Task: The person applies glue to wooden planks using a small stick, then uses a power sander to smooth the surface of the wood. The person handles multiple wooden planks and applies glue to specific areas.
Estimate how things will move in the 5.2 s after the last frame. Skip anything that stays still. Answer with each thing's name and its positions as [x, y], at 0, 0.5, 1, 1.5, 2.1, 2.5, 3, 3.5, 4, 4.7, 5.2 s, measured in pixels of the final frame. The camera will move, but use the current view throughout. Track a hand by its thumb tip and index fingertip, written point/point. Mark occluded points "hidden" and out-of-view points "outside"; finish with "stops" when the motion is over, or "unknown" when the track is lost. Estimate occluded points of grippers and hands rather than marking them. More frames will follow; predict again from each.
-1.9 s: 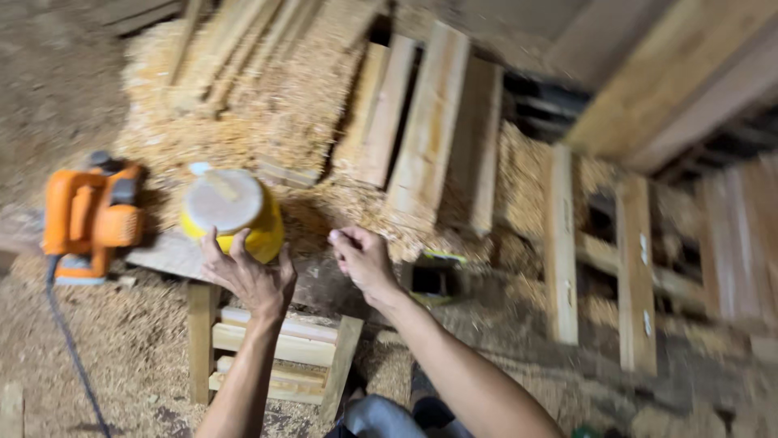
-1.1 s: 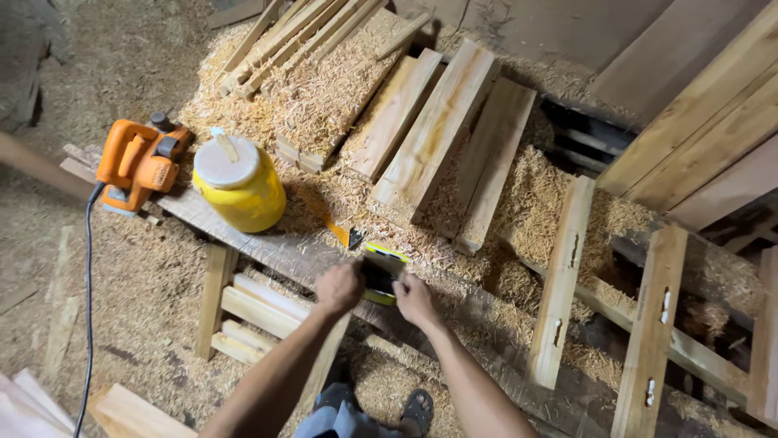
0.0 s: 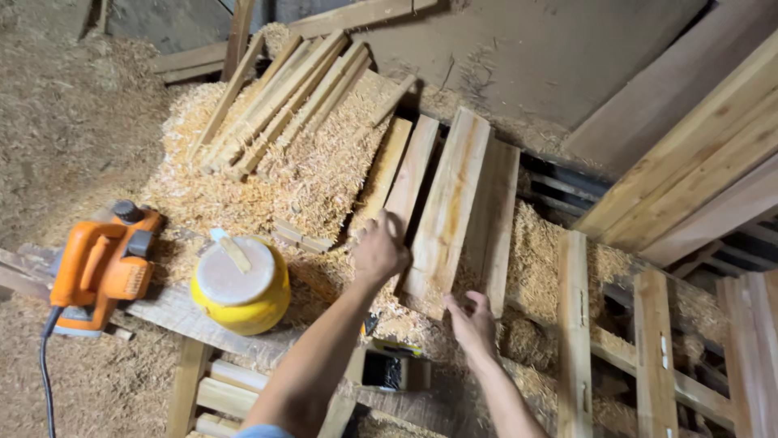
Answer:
pale pink plank with tenon and knot: [408, 180] [383, 191] [492, 218] [514, 249] [505, 242] [492, 249] [480, 240] [474, 236] [445, 218] [341, 176] [330, 180]
yellowish plank with dark knot: hidden [413, 183] [413, 183] [413, 183] [413, 183] [413, 183] [398, 185] [395, 186] [330, 169] [320, 164] hidden
left hand: [396, 241]/[385, 215] [376, 223]/[390, 229] [472, 337]/[444, 255] [419, 262]/[418, 241] [407, 253]/[406, 239] [375, 251]/[358, 242] [387, 218]/[381, 216] [397, 263]/[373, 227] [355, 249]/[324, 227] [314, 231]/[318, 220] [339, 258]/[315, 227]
right hand: [446, 296]/[471, 292] [452, 288]/[454, 282] [447, 256]/[496, 237] [533, 275]/[489, 249] [495, 268]/[484, 256] [473, 280]/[489, 286] [466, 273]/[475, 268] [456, 260]/[469, 263] [429, 246]/[443, 242] [324, 203]/[339, 187] [387, 242]/[412, 215]

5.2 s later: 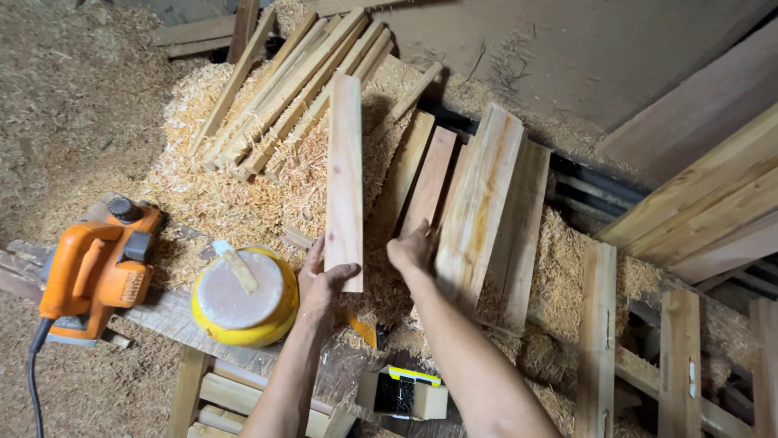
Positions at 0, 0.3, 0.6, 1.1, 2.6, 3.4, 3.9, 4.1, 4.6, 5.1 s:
pale pink plank with tenon and knot: [345, 183] [346, 184] [339, 153] [335, 136] stops
narrow reddish plank with tenon: [429, 185] [429, 189] [428, 191] [450, 190] [519, 180] [522, 289] [538, 298] [538, 287] [550, 275] [550, 275]
stack of thin boards with yellow streak: [479, 207] [479, 207] [479, 207] [479, 207] hidden [486, 203] [497, 203] [494, 204] [485, 196] [458, 187]
left hand: [352, 270]/[326, 232] [344, 268]/[326, 250] [331, 216]/[305, 206] [373, 203]/[342, 188] [473, 227]/[466, 217] [475, 288]/[479, 254] [461, 286]/[467, 254] [460, 287]/[466, 253] [429, 274]/[413, 227] [428, 265]/[400, 260]
right hand: [402, 249]/[430, 219] [394, 254]/[434, 214] [426, 200]/[433, 198] [467, 245]/[461, 211] [444, 286]/[483, 251] [476, 306]/[505, 296] [475, 301]/[472, 318] [472, 299]/[476, 303] [456, 256]/[458, 249] [428, 253]/[428, 246]

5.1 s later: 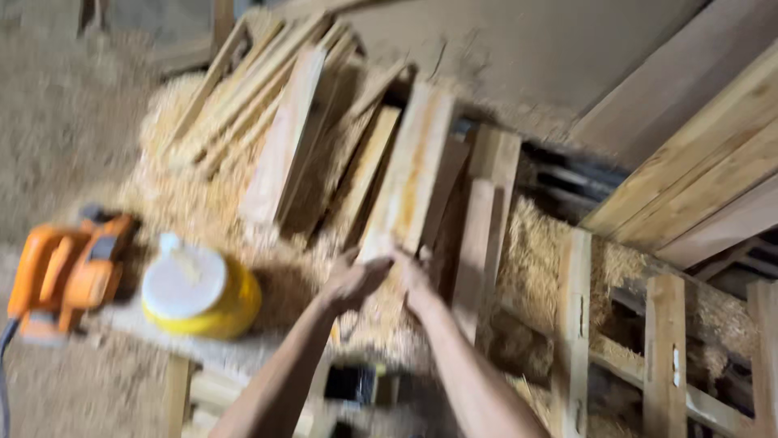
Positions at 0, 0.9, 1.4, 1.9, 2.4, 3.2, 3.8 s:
narrow reddish plank with tenon: [473, 255] [473, 255] [473, 255] [473, 255] [473, 255] [477, 259] [538, 301]
stack of thin boards with yellow streak: [410, 176] [379, 203] [389, 200] [381, 207] stops
wide pink board with purple grain: [445, 195] [427, 210] [452, 199] [472, 225] [464, 237] [404, 189] [486, 255]
left hand: [385, 255]/[365, 253] [347, 257]/[334, 237] [365, 267]/[336, 223] [465, 244]/[463, 235] [455, 263]/[455, 247] [440, 236]/[396, 213] [502, 306]/[454, 260]
right hand: [391, 245]/[395, 238] [427, 241]/[424, 251] [465, 255]/[450, 253] [479, 291]/[447, 302] [474, 333]/[481, 326] [448, 314]/[479, 302] [507, 355]/[505, 347]

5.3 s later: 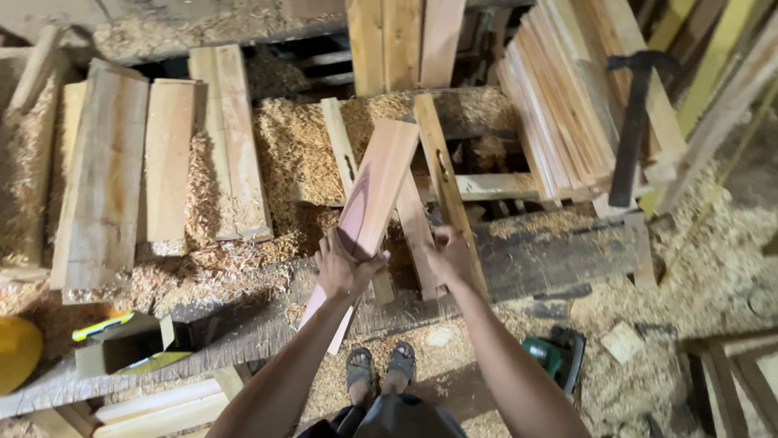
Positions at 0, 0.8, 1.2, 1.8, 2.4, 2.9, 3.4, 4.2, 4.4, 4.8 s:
narrow reddish plank with tenon: [417, 234] [408, 210] stops
wide pink board with purple grain: [361, 225] [446, 239] [532, 272] [620, 296] [563, 266] [570, 263] stops
green circular saw: [553, 358] [553, 358] [553, 358] [553, 358] [553, 358] [553, 358] [548, 359] [557, 389] [585, 386] [652, 364]
left hand: [386, 265]/[334, 228] [443, 285]/[412, 220] [516, 311]/[509, 244] [580, 318]/[585, 281] [542, 293]/[553, 259] [605, 336]/[608, 312] [574, 362]/[569, 346] [603, 340]/[597, 321] [634, 320]/[625, 296] [631, 283]/[626, 256]
right hand: [424, 244]/[436, 236] [474, 243]/[474, 239] [552, 281]/[544, 277] [647, 284]/[644, 287] [608, 290]/[604, 288] [602, 352]/[598, 354] [542, 365]/[547, 370] [581, 364]/[575, 371] [611, 370]/[603, 367] [721, 340]/[683, 339]

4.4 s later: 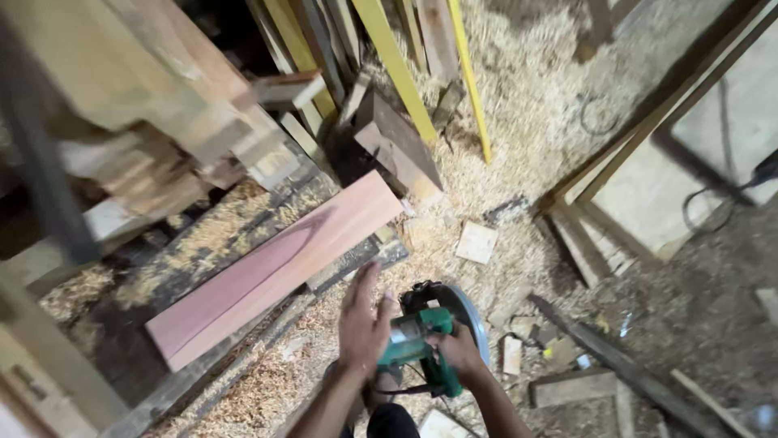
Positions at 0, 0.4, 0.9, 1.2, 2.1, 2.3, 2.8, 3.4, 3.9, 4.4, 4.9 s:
wide pink board with purple grain: [276, 269] [278, 268] [272, 270] [252, 277] [238, 271] [239, 269] [236, 269] [232, 272] stops
green circular saw: [432, 337] [443, 318] [392, 274] [383, 267] [389, 263] [389, 262] [387, 262] [385, 257] [381, 251] [373, 243] [370, 235]
left hand: [387, 291]/[373, 262] [361, 249]/[342, 214] [322, 261]/[282, 218] [301, 243]/[279, 213] [284, 260]/[262, 226] [284, 245]/[261, 219] [282, 252]/[258, 226] [294, 260]/[264, 226] [287, 269]/[285, 227] [292, 268]/[280, 229] [296, 270]/[277, 232]
right hand: [426, 328]/[424, 324] [452, 297]/[432, 299] [397, 276]/[387, 279] [367, 274]/[369, 274] [377, 277]/[366, 280] [377, 277]/[367, 279] [372, 274]/[369, 273] [366, 265]/[370, 268] [361, 253]/[365, 262] [352, 238]/[356, 252] [348, 222]/[346, 232]

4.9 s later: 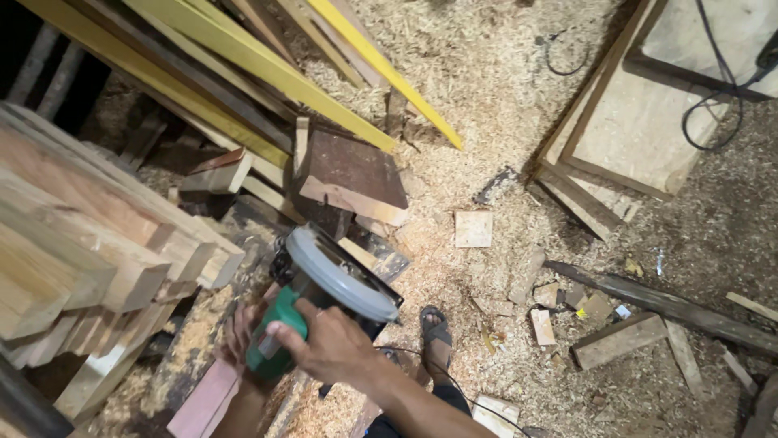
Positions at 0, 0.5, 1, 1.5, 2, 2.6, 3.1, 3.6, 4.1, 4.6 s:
wide pink board with purple grain: [235, 349] [234, 355] [231, 359] [273, 336] [272, 321] [190, 421] [253, 352] [258, 351] [265, 334] [248, 338]
green circular saw: [322, 299] [317, 292] [306, 285] [352, 318] [392, 347] [396, 361] [405, 343] [395, 357] [352, 343] [339, 325]
left hand: [288, 331]/[258, 306] [291, 331]/[257, 304] [310, 331]/[275, 298] [319, 325]/[280, 284] [307, 323]/[265, 285] [222, 388]/[175, 435] [234, 345]/[247, 357] [306, 345]/[238, 318] [297, 336]/[247, 300] [280, 344]/[240, 309]
right hand: [271, 323]/[289, 315] [267, 316]/[288, 315] [251, 300]/[275, 292] [326, 317]/[340, 308] [380, 306]/[389, 335] [372, 313]/[379, 338] [393, 312]/[395, 336] [386, 333]/[385, 346] [336, 345]/[343, 344] [290, 352]/[309, 340]

